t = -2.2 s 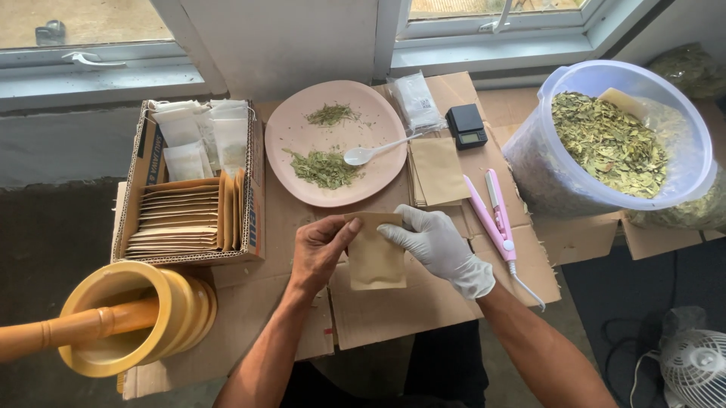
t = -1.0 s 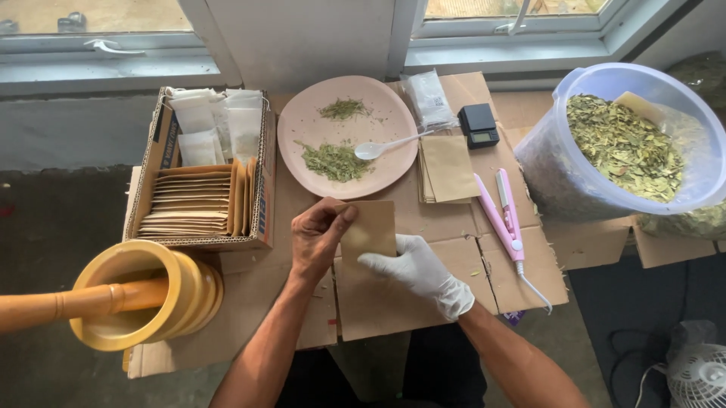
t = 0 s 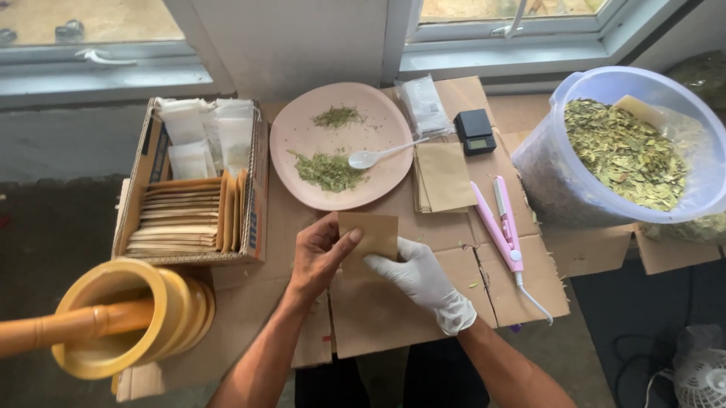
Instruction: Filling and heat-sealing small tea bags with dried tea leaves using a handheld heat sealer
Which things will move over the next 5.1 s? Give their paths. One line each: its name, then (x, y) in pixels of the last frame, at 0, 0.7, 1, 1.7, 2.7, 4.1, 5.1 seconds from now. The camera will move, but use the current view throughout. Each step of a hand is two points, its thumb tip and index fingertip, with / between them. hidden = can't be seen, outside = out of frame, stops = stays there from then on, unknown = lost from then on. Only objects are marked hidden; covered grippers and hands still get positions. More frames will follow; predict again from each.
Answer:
brown kraft paper pouch: (368, 246) (386, 238) (375, 228) (380, 221) (393, 240) (370, 254) (367, 252)
pink handheld heat sealer: (501, 227) (501, 227) (502, 225) (532, 211) (438, 237) (410, 249) (406, 248)
left hand: (363, 229)/(361, 235) (381, 239)/(381, 238) (358, 219)/(367, 223) (352, 213)/(371, 212) (366, 230)/(381, 233) (378, 248)/(379, 234) (378, 243)/(379, 230)
right hand: (354, 260)/(357, 252) (386, 230)/(395, 222) (487, 228)/(528, 200) (529, 231)/(535, 192) (422, 249)/(426, 218) (397, 261)/(399, 241) (388, 252)/(392, 236)

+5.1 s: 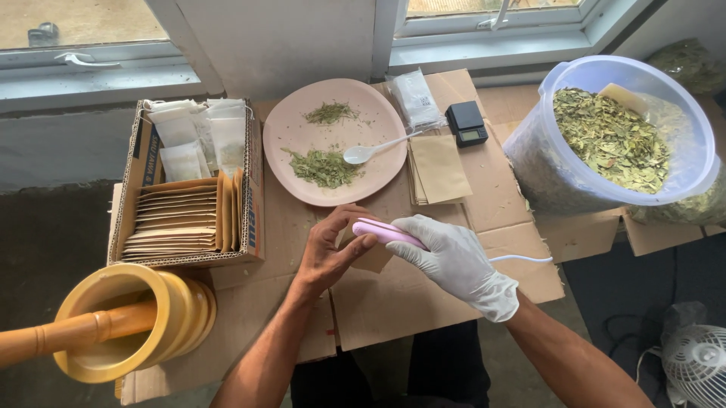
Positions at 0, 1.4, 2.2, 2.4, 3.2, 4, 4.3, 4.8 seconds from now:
brown kraft paper pouch: (368, 246) (375, 239) (380, 229) (380, 225) (381, 223) (382, 225) (382, 229) (380, 232)
pink handheld heat sealer: (405, 240) (419, 226) (420, 213) (422, 214) (419, 218) stops
left hand: (378, 236)/(378, 224) (358, 222)/(371, 226) (358, 214)/(379, 207) (356, 214)/(375, 207) (356, 213)/(370, 208) (356, 214)/(371, 212) (358, 215)/(371, 213) (362, 218)/(370, 216)
right hand: (388, 245)/(390, 230) (403, 234)/(406, 211) (410, 218)/(414, 199) (410, 219)/(415, 200) (411, 215)/(406, 217) (412, 214)/(405, 225) stops

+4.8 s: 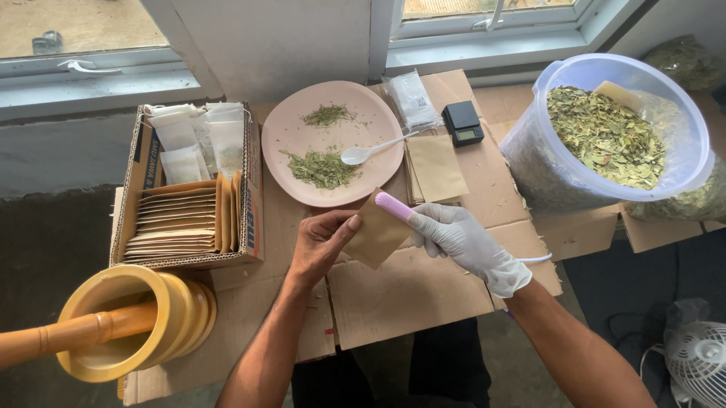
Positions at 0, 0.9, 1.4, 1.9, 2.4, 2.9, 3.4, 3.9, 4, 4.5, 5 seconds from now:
brown kraft paper pouch: (377, 231) (379, 231) (379, 231) (378, 231) (379, 231) (364, 216) (362, 214) (361, 215) (361, 215) (366, 212) (309, 197)
pink handheld heat sealer: (415, 221) (421, 217) (421, 218) (420, 218) (425, 221) (493, 197) (493, 205) (494, 208) stops
left hand: (358, 218)/(367, 215) (362, 213)/(370, 208) (365, 216)/(371, 211) (365, 212)/(372, 207) (363, 215)/(369, 210) (347, 201)/(352, 194) (341, 205)/(344, 196) (342, 203)/(346, 195) (341, 204)/(345, 197) (337, 206)/(345, 194) (276, 199)/(282, 182)
right hand: (411, 215)/(405, 223) (409, 222)/(414, 203) (409, 222)/(414, 203) (408, 224)/(412, 204) (410, 228)/(413, 197) (475, 200)/(498, 178) (467, 195)/(499, 181) (478, 186)/(507, 171) (487, 178)/(495, 171) (388, 213)/(393, 201) (397, 210)/(387, 207)

